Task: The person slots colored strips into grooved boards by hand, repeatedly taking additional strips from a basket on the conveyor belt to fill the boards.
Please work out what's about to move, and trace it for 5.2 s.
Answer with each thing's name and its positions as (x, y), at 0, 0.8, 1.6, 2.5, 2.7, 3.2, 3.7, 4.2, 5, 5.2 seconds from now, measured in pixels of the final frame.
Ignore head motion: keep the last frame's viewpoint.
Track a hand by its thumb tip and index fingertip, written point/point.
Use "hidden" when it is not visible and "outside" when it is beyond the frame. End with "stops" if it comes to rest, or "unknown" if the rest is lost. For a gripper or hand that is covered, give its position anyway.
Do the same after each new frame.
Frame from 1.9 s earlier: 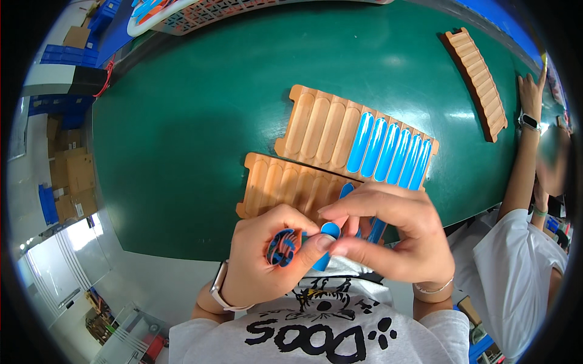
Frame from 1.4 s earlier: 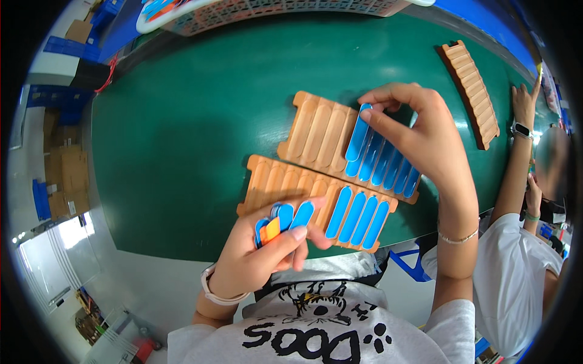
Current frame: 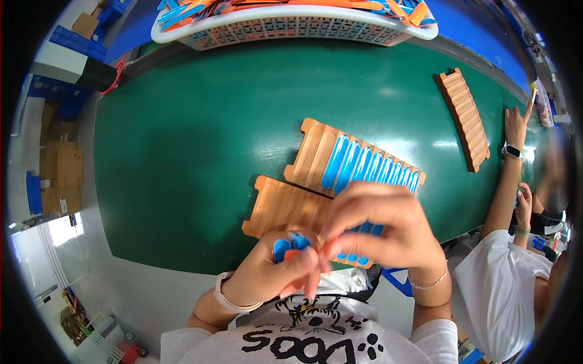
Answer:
grooved wooden board: (355, 167) (355, 167) (355, 167) (355, 167) (355, 167) (355, 167) (355, 167) (384, 150) (432, 128) (432, 128)
bunch of blue and orange strips: (291, 248) (304, 241) (294, 232) (264, 231) (259, 226) (248, 226) (237, 225) (236, 223) (250, 222) (250, 223)
blue strip: (347, 167) (347, 167) (347, 167) (347, 167) (347, 167) (347, 167) (347, 167) (378, 142) (427, 119) (427, 119)
blue strip: (326, 249) (323, 160) (323, 160) (323, 160) (323, 160) (323, 160) (323, 160) (355, 127) (415, 101) (415, 101)
blue strip: hidden hidden (335, 200) (310, 153) (310, 153) (310, 153) (310, 153) (340, 119) (407, 91) (407, 91)
left hand: (310, 253)/(330, 261) (315, 240)/(338, 235) (303, 231)/(319, 231) (267, 228)/(280, 224) (263, 225)/(278, 221) (255, 225)/(268, 218) (240, 221)/(253, 212) (232, 209)/(250, 206) (252, 211)/(265, 206) (253, 212)/(269, 211)
right hand: (336, 244)/(331, 226) (334, 229)/(332, 216) (347, 176)/(352, 166) (339, 155)/(343, 129) (338, 154)/(337, 128) (342, 163)/(347, 130) (397, 209)/(414, 148) (407, 208)/(434, 154) (461, 150)/(485, 132) (473, 152)/(493, 143)

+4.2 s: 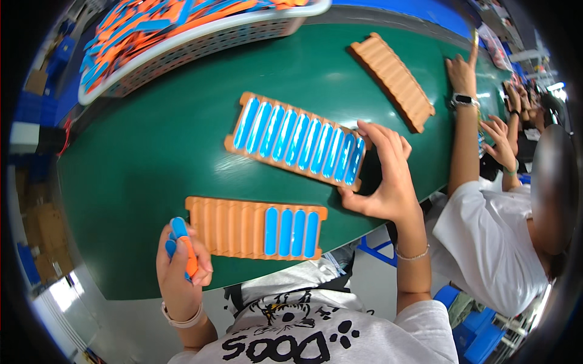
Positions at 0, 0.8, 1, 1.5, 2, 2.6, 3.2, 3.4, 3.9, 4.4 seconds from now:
grooved wooden board: (299, 140) (346, 101) stops
grooved wooden board: (396, 80) (394, 76) (405, 80) (270, 154) (263, 166) stops
bunch of blue and orange strips: (181, 245) (189, 242) (190, 242) (221, 261) (250, 267) (244, 271) (203, 258) (208, 265) (200, 260) (227, 262)
blue strip: (284, 135) (337, 94) stops
blue strip: (259, 127) (318, 80) stops
blue strip: (246, 124) (308, 73) stops
blue strip: hidden hidden hidden hidden hidden (274, 252) (263, 239) (254, 236) (261, 235) (256, 234)
left hand: (174, 233)/(190, 227) (188, 232)/(200, 224) (188, 232)/(205, 227) (227, 256)/(244, 261) (260, 267)/(273, 261) (256, 270)/(265, 271) (207, 259)/(223, 251) (211, 263)/(223, 254) (206, 259)/(218, 253) (236, 263)/(245, 257)
right hand: (348, 189)/(361, 127) (402, 113)/(425, 88) (413, 112)/(438, 96) (312, 197)/(332, 128) (298, 247)/(307, 195) (286, 248)/(276, 240) (276, 224)/(275, 215) (271, 228)/(256, 215) (287, 229)/(267, 206) (275, 251)/(275, 226)

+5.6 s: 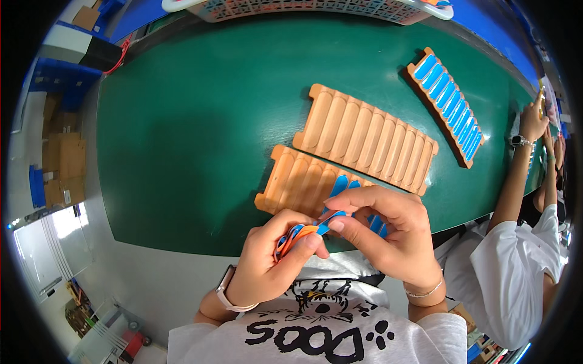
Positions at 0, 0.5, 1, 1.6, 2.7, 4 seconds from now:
bunch of blue and orange strips: (295, 238) (269, 234) (286, 238) (284, 240) (260, 221) (227, 203)
blue strip: (329, 221) (317, 196) (325, 185) stops
blue strip: hidden hidden (320, 223) (320, 220) (312, 187) (312, 187)
blue strip: hidden hidden hidden hidden (285, 229) (301, 184)
left hand: (315, 238)/(313, 233) (283, 239)/(290, 220) (309, 239)/(319, 236) (311, 236)/(313, 226) (273, 236)/(291, 225) (247, 197)/(255, 195)
right hand: (340, 222)/(335, 202) (333, 187)/(329, 164) (340, 221)/(340, 213) (333, 215)/(331, 207) (293, 229)/(289, 214) (290, 239)/(302, 213)

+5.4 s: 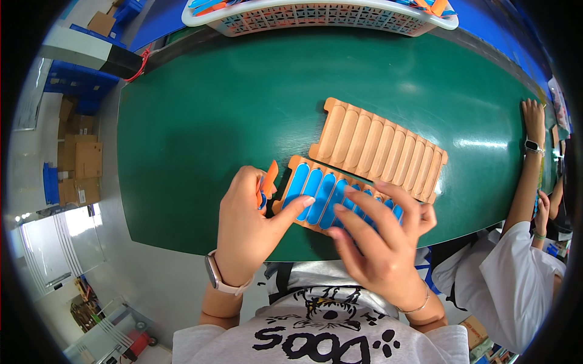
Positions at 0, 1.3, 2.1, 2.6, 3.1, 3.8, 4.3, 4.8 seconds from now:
bunch of blue and orange strips: (266, 188) (385, 224) (393, 230) (379, 220) (386, 212) (349, 225) (331, 198) (369, 223)
blue strip: hidden (437, 174) (419, 167) stops
blue strip: hidden hidden (389, 212) (424, 161) (409, 169) (404, 159) stops
blue strip: hidden hidden hidden hidden hidden (351, 211) (391, 153) (393, 159)
left hand: (305, 197)/(268, 193) (397, 229)/(413, 210) (396, 200)/(410, 234) (387, 219)/(409, 207) (395, 215)/(401, 226) (349, 195)/(356, 234) (337, 202)/(352, 221) (364, 207)/(381, 224)
right hand: (347, 232)/(350, 214) (446, 167)/(448, 162) (408, 217)/(410, 200) (435, 153)/(434, 148) (424, 155)/(430, 137) (402, 203)/(402, 194) (396, 139)/(402, 128) (383, 215)/(384, 195)

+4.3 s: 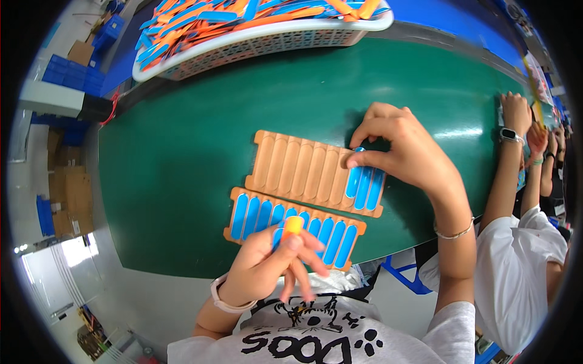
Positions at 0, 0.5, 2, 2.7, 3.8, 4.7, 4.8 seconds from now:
bunch of blue and orange strips: (290, 231) (328, 252) (300, 240) (220, 233) hidden hidden hidden
blue strip: hidden (333, 245) (339, 186) (339, 186) hidden hidden hidden
blue strip: hidden hidden hidden (324, 157) hidden (321, 172) (321, 172)
left hand: (294, 236)/(314, 250) (318, 240)/(342, 250) (299, 240)/(316, 233) (217, 234)/(212, 204) (290, 175)/(345, 93) outside outside
right hand: (354, 163)/(361, 149) (337, 247)/(335, 229) (334, 154)/(340, 134) (330, 145)/(336, 132) (329, 149)/(336, 140) (363, 160)/(369, 149) (365, 158)/(369, 145)

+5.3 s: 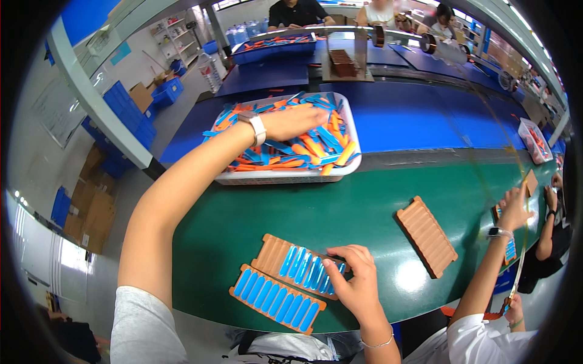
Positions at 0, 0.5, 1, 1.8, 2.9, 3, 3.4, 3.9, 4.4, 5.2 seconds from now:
handful of blue and orange strips: hidden hidden hidden hidden hidden hidden (319, 132) (307, 92) (281, 95) (271, 87)
left hand: (324, 127)/(327, 122) (295, 168)/(323, 132) (317, 164)/(323, 121) (310, 147)/(324, 94) (317, 153)/(322, 124) (318, 152)/(320, 126) (314, 153)/(315, 136) (304, 113)/(303, 100) (290, 101)/(286, 96) (288, 85)/(285, 89)

